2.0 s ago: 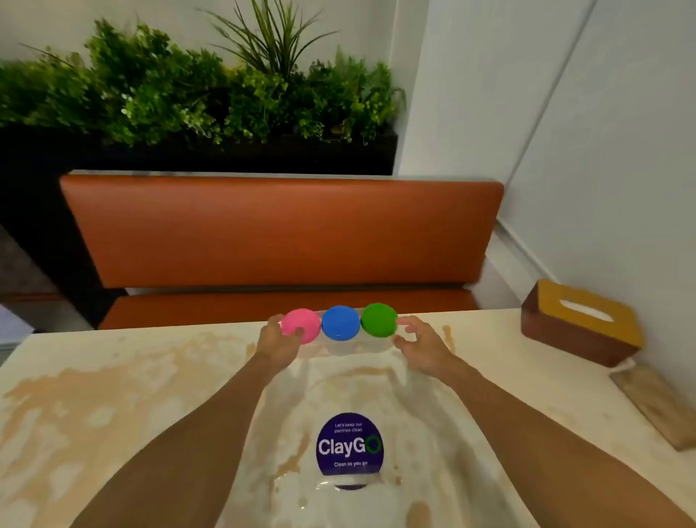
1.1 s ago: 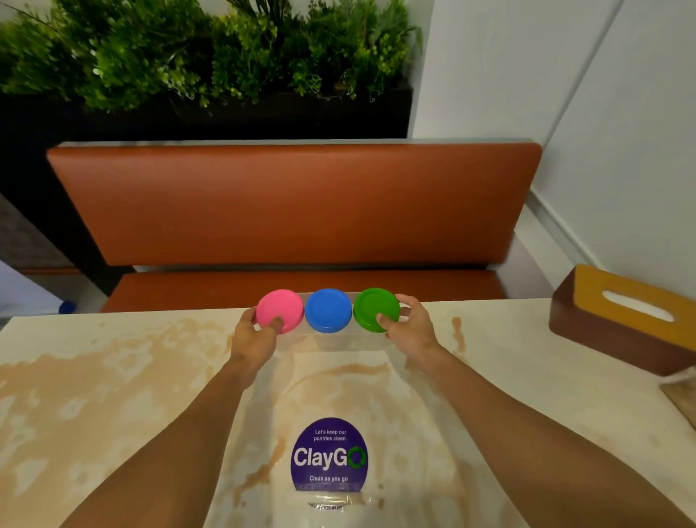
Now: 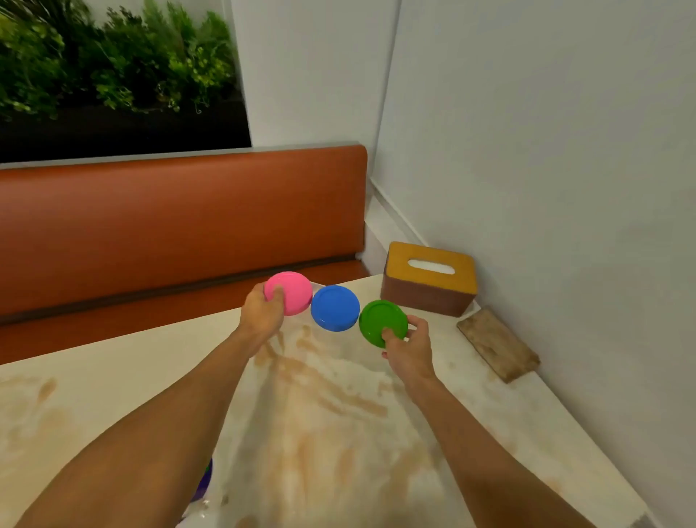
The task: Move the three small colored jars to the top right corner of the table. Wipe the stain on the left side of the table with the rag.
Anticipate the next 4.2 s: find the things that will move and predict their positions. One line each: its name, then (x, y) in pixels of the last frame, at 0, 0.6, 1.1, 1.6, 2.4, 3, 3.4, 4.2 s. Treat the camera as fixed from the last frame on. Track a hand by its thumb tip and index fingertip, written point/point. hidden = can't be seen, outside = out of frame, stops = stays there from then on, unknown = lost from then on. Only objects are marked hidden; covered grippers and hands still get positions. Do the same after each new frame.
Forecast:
three small jars with pink, blue and green lids: (335, 310) (375, 316) (389, 317) (383, 310) stops
folded brown rag: (498, 344) (498, 344) (498, 344) (498, 344) (483, 347) (509, 343) (444, 393) outside
left hand: (280, 284)/(272, 283) (336, 296)/(320, 292) (355, 293)/(339, 289) (348, 289)/(336, 280) (467, 357)/(477, 358) (517, 327)/(506, 330) (442, 382)/(440, 379) outside
right hand: (384, 332)/(401, 318) (426, 328)/(437, 315) (440, 329)/(451, 315) (473, 316)/(477, 312) (492, 342)/(506, 324) (530, 322)/(521, 316) (460, 361)/(421, 364) outside

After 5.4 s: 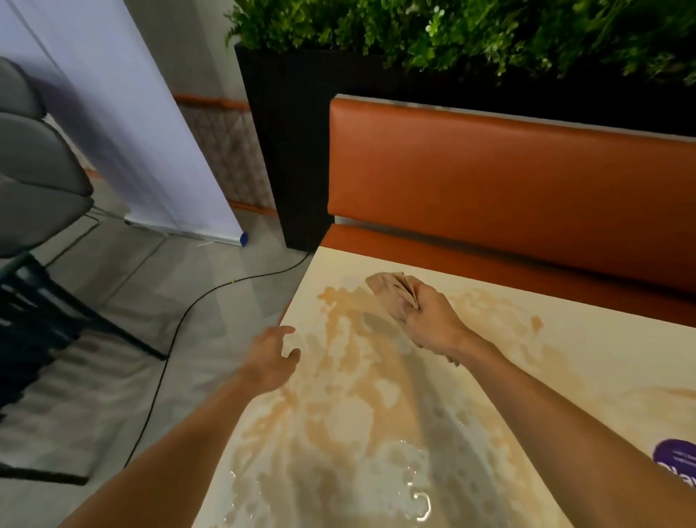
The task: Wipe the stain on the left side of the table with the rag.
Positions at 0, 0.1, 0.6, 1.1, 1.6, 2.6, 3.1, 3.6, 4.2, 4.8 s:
folded brown rag: (396, 297) (390, 292) (349, 261) (351, 274) (341, 297) (397, 264) (371, 300) (320, 318) (306, 284) (317, 255)
left hand: (295, 347)/(290, 327) (295, 343)/(291, 322) (300, 326)/(298, 295) (301, 325)/(301, 291) (297, 323)/(301, 292) (297, 325)/(300, 292) (297, 324)/(301, 293) (282, 327)/(295, 291) (290, 297)/(294, 266) (315, 268)/(335, 257)
right hand: (391, 293)/(388, 282) (386, 290)/(385, 283) (367, 275)/(349, 257) (342, 292)/(336, 254) (339, 313)/(319, 286) (405, 275)/(402, 247) (352, 314)/(369, 274) (302, 330)/(315, 294) (311, 265)/(311, 265) (352, 285)/(360, 276)

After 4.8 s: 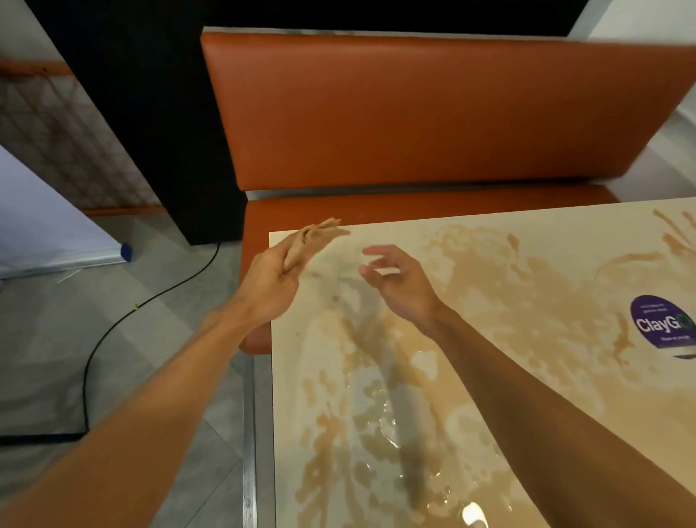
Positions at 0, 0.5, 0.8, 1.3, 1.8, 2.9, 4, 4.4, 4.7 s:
folded brown rag: (308, 244) (320, 303) (311, 327) (292, 399) (319, 339) (302, 480) (356, 343) (318, 398) (302, 461)
left hand: (300, 260)/(325, 239) (324, 327)/(351, 294) (296, 350)/(341, 315) (277, 420)/(324, 376) (313, 357)/(344, 324) (297, 515)/(325, 452) (351, 376)/(386, 345) (298, 432)/(350, 388) (277, 505)/(330, 444)
right hand: (358, 266)/(360, 252) (396, 340)/(390, 320) (399, 346)/(391, 318) (401, 350)/(391, 320) (419, 385)/(408, 356) (417, 392)/(409, 356) (436, 414)/(430, 373) stops

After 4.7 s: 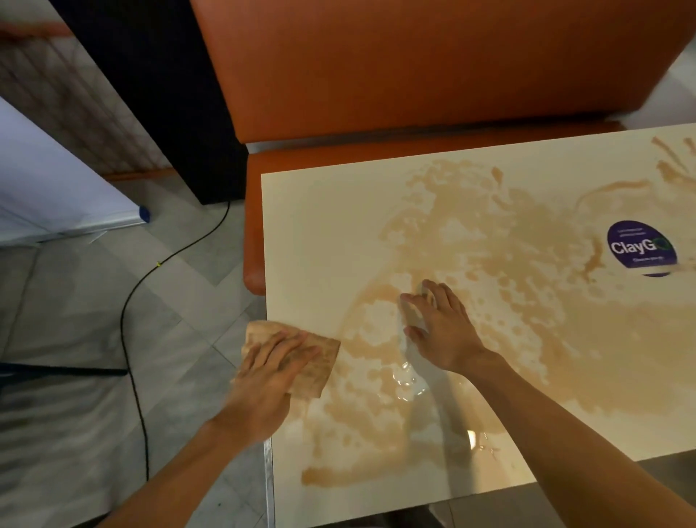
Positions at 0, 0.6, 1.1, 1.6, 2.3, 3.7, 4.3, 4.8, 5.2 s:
folded brown rag: (290, 358) (287, 341) (323, 383) (314, 343) (347, 337) (309, 526) (316, 417) (352, 492) (394, 508)
left hand: (271, 390)/(314, 345) (287, 366)/(290, 315) (347, 385)/(320, 344) (312, 350)/(335, 337) (343, 363)/(378, 333) outside/(348, 489) (337, 429)/(336, 379) (369, 511)/(361, 452) (414, 504)/(417, 455)
right hand: (408, 326)/(406, 293) (415, 344)/(408, 316) (418, 346)/(406, 313) (418, 345)/(406, 314) (420, 347)/(418, 309) (426, 354)/(419, 318) (452, 375)/(440, 345) stops

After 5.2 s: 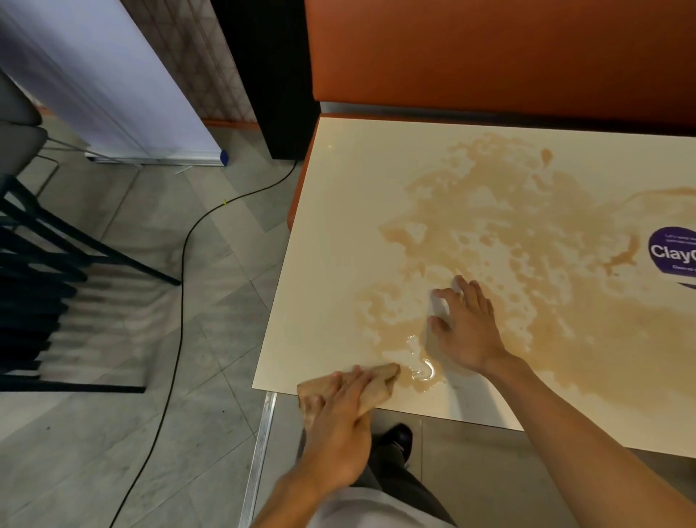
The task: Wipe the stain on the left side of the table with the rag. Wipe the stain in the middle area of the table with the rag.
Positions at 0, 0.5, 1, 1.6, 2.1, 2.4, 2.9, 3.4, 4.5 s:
folded brown rag: (348, 392) (341, 289) (342, 364) (354, 326) (376, 241) (403, 186) (508, 129) (513, 147) (488, 130)
left hand: (366, 396)/(381, 359) (340, 307)/(366, 270) (340, 394)/(370, 342) (350, 335)/(385, 321) (366, 188)/(380, 203) (400, 141)/(410, 160) (415, 155)/(413, 134) (417, 153)/(417, 128) (414, 150)/(416, 128)
right hand: (434, 317)/(436, 290) (444, 320)/(436, 293) (443, 320)/(434, 295) (410, 301)/(403, 295) (371, 216)/(368, 221) (392, 161)/(385, 173) (505, 114)/(500, 119) (501, 153)/(504, 130) (498, 143)/(483, 123)

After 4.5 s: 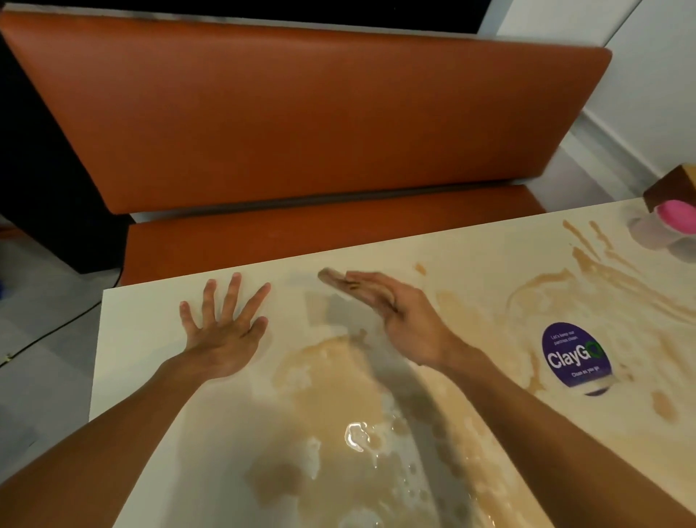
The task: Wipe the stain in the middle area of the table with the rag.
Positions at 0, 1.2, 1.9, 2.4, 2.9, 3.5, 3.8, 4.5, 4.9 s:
folded brown rag: (357, 288) (315, 357) (290, 444) (256, 414) (275, 508) outside (284, 446) outside outside
left hand: (267, 320)/(262, 280) (264, 318)/(263, 283) (213, 388)/(214, 346) (176, 470)/(176, 416) (160, 471)/(174, 413) outside/(193, 487) outside/(195, 490) outside/(196, 489) outside/(197, 483)
right hand: (375, 304)/(348, 280) (302, 375)/(284, 334) (284, 458)/(257, 433) (257, 430)/(216, 393) (290, 520)/(230, 508) outside (323, 447)/(276, 423) outside outside

